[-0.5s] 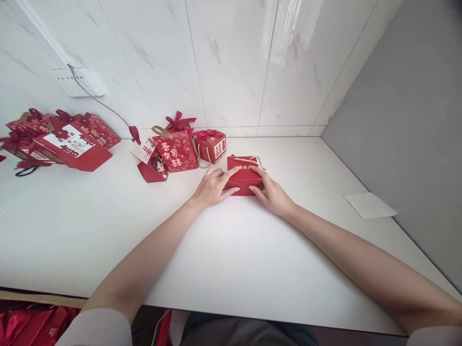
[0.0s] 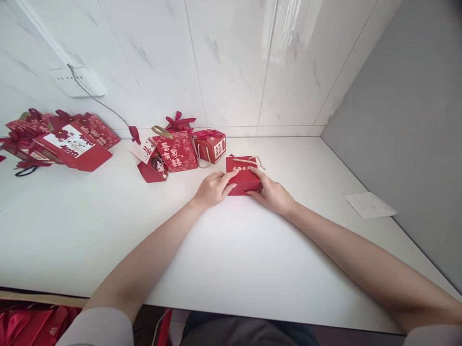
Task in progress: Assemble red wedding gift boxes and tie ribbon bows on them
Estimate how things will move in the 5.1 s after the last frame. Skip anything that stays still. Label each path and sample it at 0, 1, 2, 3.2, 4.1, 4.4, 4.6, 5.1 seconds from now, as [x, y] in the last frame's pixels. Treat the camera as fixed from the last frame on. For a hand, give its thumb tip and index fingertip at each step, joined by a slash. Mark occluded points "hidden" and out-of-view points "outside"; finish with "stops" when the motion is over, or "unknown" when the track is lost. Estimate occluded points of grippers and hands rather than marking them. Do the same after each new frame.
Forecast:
red gift box with satin bow and gold rope handles: [242, 176] [240, 173] [238, 173] [242, 186] [240, 178] [243, 185] [243, 186] [233, 190]
left hand: [235, 186]/[238, 171] [220, 174]/[223, 163] [202, 162]/[217, 156] [220, 170]/[217, 178] [200, 172]/[197, 178] [200, 185]/[198, 196] [211, 178]/[212, 181] [207, 177]/[201, 193]
right hand: [251, 192]/[251, 169] [253, 190]/[247, 172] [249, 202]/[244, 192] [259, 182]/[251, 173] [281, 161]/[281, 164] [281, 160]/[282, 154] [277, 172]/[277, 165] [270, 176]/[266, 174]

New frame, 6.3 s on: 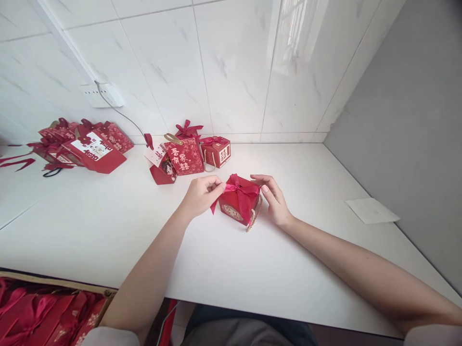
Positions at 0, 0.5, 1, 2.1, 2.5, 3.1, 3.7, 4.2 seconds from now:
red gift box with satin bow and gold rope handles: [240, 200] [238, 202] [242, 204] [246, 207] [247, 206] [247, 210] stops
left hand: [226, 185]/[220, 195] [230, 195]/[222, 204] [230, 208]/[227, 218] [225, 234]/[224, 231] [224, 187]/[220, 184] [241, 209]/[237, 177] [236, 196]/[233, 199] [237, 193]/[227, 207]
right hand: [263, 186]/[254, 179] [253, 184]/[250, 196] [254, 182]/[253, 191] [266, 176]/[256, 185] [266, 172]/[251, 180] [286, 219]/[279, 223] [266, 209]/[275, 228] [271, 223]/[278, 234]

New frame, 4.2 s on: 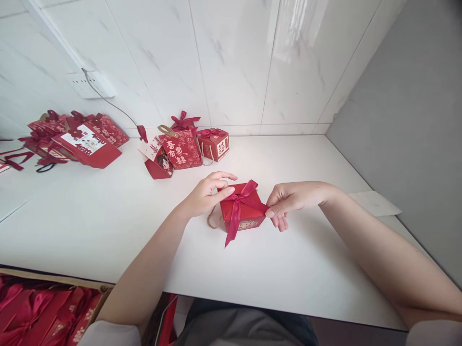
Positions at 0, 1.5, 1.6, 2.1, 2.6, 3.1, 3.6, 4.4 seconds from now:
red gift box with satin bow and gold rope handles: [243, 207] [244, 199] [246, 199] [249, 197] [252, 200] [253, 202] [253, 205] [256, 204]
left hand: [234, 188]/[224, 202] [234, 201]/[227, 217] [234, 204]/[226, 220] [234, 216]/[229, 222] [230, 219]/[225, 224] [228, 222]/[222, 225] [225, 232]/[217, 231] [224, 201]/[223, 200]
right hand: [269, 218]/[277, 229] [258, 186]/[259, 194] [258, 185]/[261, 195] [261, 177]/[261, 189] [264, 180]/[259, 189] [263, 182]/[266, 193] [263, 178]/[262, 194] [278, 153]/[267, 171]

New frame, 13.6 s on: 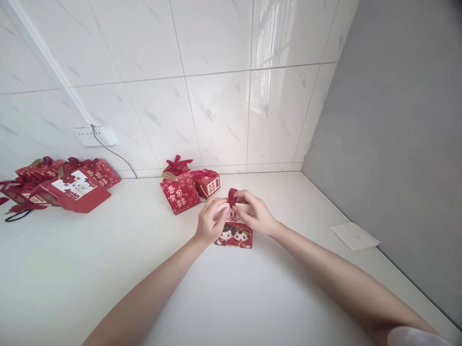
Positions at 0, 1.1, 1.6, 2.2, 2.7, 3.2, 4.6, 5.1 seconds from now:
red and white gift box with cartoon wedding couple: [235, 226] [232, 227] [230, 225] [231, 225] [233, 222] [230, 215] [231, 209] [231, 209]
left hand: [226, 209]/[229, 202] [227, 203]/[226, 212] [231, 208]/[229, 208] [232, 212]/[228, 215] [229, 206]/[227, 208] [212, 201]/[219, 206] [216, 204]/[224, 207] [216, 205]/[224, 207]
right hand: [235, 208]/[232, 200] [235, 215]/[230, 206] [236, 215]/[232, 207] [233, 209]/[238, 211] [234, 202]/[236, 207] [244, 202]/[233, 203] [244, 206]/[237, 209] [244, 206]/[237, 209]

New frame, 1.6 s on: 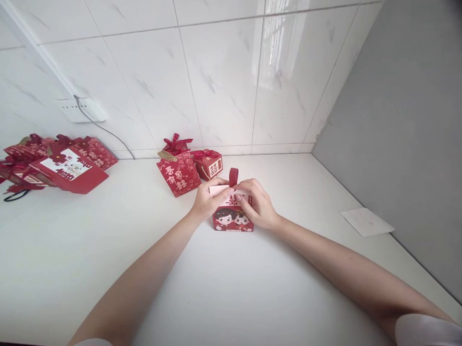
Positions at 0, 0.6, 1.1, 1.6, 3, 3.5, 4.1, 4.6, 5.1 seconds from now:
red and white gift box with cartoon wedding couple: [233, 209] [234, 209] [235, 205] [232, 198] [233, 192] stops
left hand: [234, 191]/[232, 191] [235, 195]/[230, 198] [232, 188]/[229, 191] [212, 183]/[221, 189] [217, 187]/[226, 189] stops
right hand: [239, 198]/[235, 190] [236, 192]/[242, 194] [238, 184]/[240, 190] [248, 184]/[236, 185] [247, 189]/[240, 192] stops

